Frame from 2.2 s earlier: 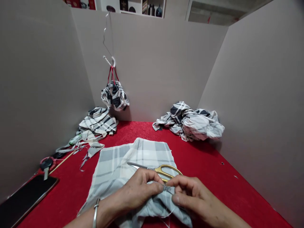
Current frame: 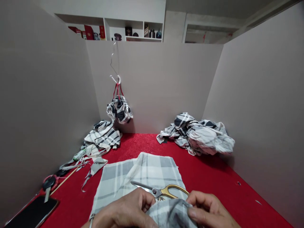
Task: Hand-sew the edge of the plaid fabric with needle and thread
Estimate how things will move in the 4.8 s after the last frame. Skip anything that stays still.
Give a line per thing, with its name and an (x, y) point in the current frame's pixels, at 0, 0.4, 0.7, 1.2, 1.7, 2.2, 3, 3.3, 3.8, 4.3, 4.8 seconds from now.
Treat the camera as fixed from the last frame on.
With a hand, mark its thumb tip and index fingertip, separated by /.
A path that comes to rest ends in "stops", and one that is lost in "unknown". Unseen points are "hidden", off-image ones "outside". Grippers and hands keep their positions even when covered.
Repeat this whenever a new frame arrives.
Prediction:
grey plaid fabric piece: (164, 212) (157, 219) (152, 211) (154, 227) outside outside outside outside outside outside outside
needle with white thread: hidden outside outside (180, 214) (178, 218) (177, 220) (175, 214) (175, 214) (176, 218) (177, 222) (176, 219)
left hand: outside/(154, 223) outside/(145, 224) (150, 197)/(144, 190) (167, 211)/(164, 193) (173, 210)/(168, 208) (177, 216)/(173, 215) (170, 210)/(170, 213) (170, 210)/(170, 213) (168, 214)/(170, 215) (171, 221)/(170, 221) (168, 215)/(166, 214)

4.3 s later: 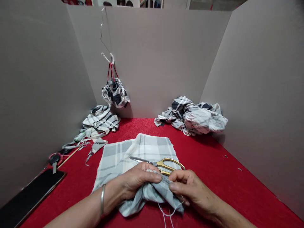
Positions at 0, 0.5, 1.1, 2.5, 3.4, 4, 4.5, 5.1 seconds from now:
left hand: (163, 180)/(163, 181) (160, 177)/(159, 177) (160, 177)/(159, 176) (161, 175)/(161, 178) (160, 178)/(161, 180) (162, 179)/(161, 181) (163, 179)/(162, 178) (161, 175)/(159, 176)

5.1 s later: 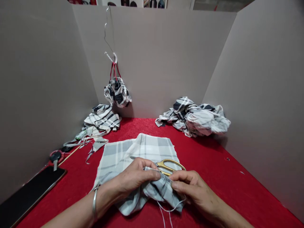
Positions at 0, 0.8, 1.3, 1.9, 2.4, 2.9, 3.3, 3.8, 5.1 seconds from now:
grey plaid fabric piece: (150, 189) (150, 188) (163, 193) (163, 196) (151, 192) (150, 191) (150, 192) (150, 197) (150, 190)
needle with white thread: (168, 180) (168, 180) (166, 178) (166, 180) (167, 182) (167, 182) (168, 183) (168, 186) (168, 182)
left hand: (162, 176)/(160, 176) (163, 175)/(160, 177) (161, 178)/(163, 184) (163, 179)/(164, 185) (164, 178)/(162, 182) (162, 179)/(161, 181) (161, 181)/(160, 183) (164, 186)/(162, 186) (161, 178)/(161, 179)
right hand: (171, 184)/(166, 188) (171, 185)/(166, 187) (170, 181)/(168, 187) (170, 182)/(163, 183) (170, 187)/(164, 189) (170, 186)/(164, 188) (171, 188)/(165, 188) (170, 188)/(169, 192) (171, 187)/(166, 189)

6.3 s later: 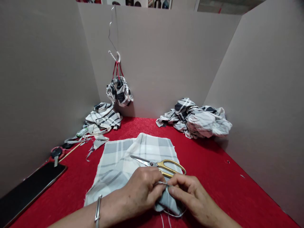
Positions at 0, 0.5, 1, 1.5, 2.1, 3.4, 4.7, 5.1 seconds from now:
grey plaid fabric piece: (164, 201) (151, 192) (151, 192) (150, 194) (150, 195) (156, 199) (150, 194) (151, 201)
needle with white thread: (166, 184) (168, 183) (168, 184) (168, 186) (169, 185) (165, 184) (168, 184) (168, 191)
left hand: (164, 184)/(166, 190) (164, 177)/(163, 181) (162, 180)/(162, 182) (162, 183)/(161, 185) (161, 188)/(161, 180) (162, 183)/(165, 187) (162, 181)/(162, 182) (164, 191)/(164, 190)
right hand: (168, 187)/(169, 195) (170, 186)/(164, 189) (170, 189)/(164, 192) (171, 192)/(166, 194) (171, 191)/(166, 193) (169, 188)/(166, 193) (171, 189)/(165, 191) (169, 192)/(170, 196)

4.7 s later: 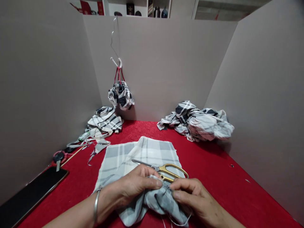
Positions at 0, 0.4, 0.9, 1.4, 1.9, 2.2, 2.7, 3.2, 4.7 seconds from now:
grey plaid fabric piece: (152, 199) (153, 207) (153, 207) (159, 216) (146, 205) (151, 204) (157, 195) (158, 188) (164, 203)
needle with white thread: (170, 189) (170, 196) (171, 195) (167, 192) (165, 194) (166, 188) (167, 177) (175, 207) (172, 182)
left hand: (164, 186)/(164, 187) (166, 197)/(167, 196) (166, 196)/(167, 194) (176, 203)/(170, 203) (164, 189)/(164, 191) (165, 189)/(165, 188) (166, 177)/(165, 179) (161, 169)/(158, 178) (172, 180)/(171, 188)
right hand: (173, 194)/(167, 196) (172, 198)/(172, 202) (173, 197)/(170, 185) (169, 200)/(165, 203) (181, 171)/(173, 174) (169, 185)/(167, 191) (169, 176)/(170, 186) (176, 174)/(178, 184) (178, 191)/(172, 182)

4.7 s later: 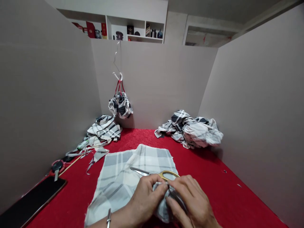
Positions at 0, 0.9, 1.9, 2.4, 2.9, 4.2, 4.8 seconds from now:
grey plaid fabric piece: (161, 206) (169, 214) (151, 205) (149, 205) (150, 204) (152, 201) (158, 215)
needle with white thread: (168, 186) (174, 190) (219, 164) hidden hidden hidden hidden
left hand: (169, 184)/(167, 192) (170, 192)/(172, 197) (163, 188)/(163, 191) (161, 191)/(162, 189) (163, 190)/(164, 192) (163, 183)/(161, 184) (174, 198)/(173, 200)
right hand: (174, 194)/(168, 185) (181, 190)/(178, 199) (257, 147)/(268, 163) unknown

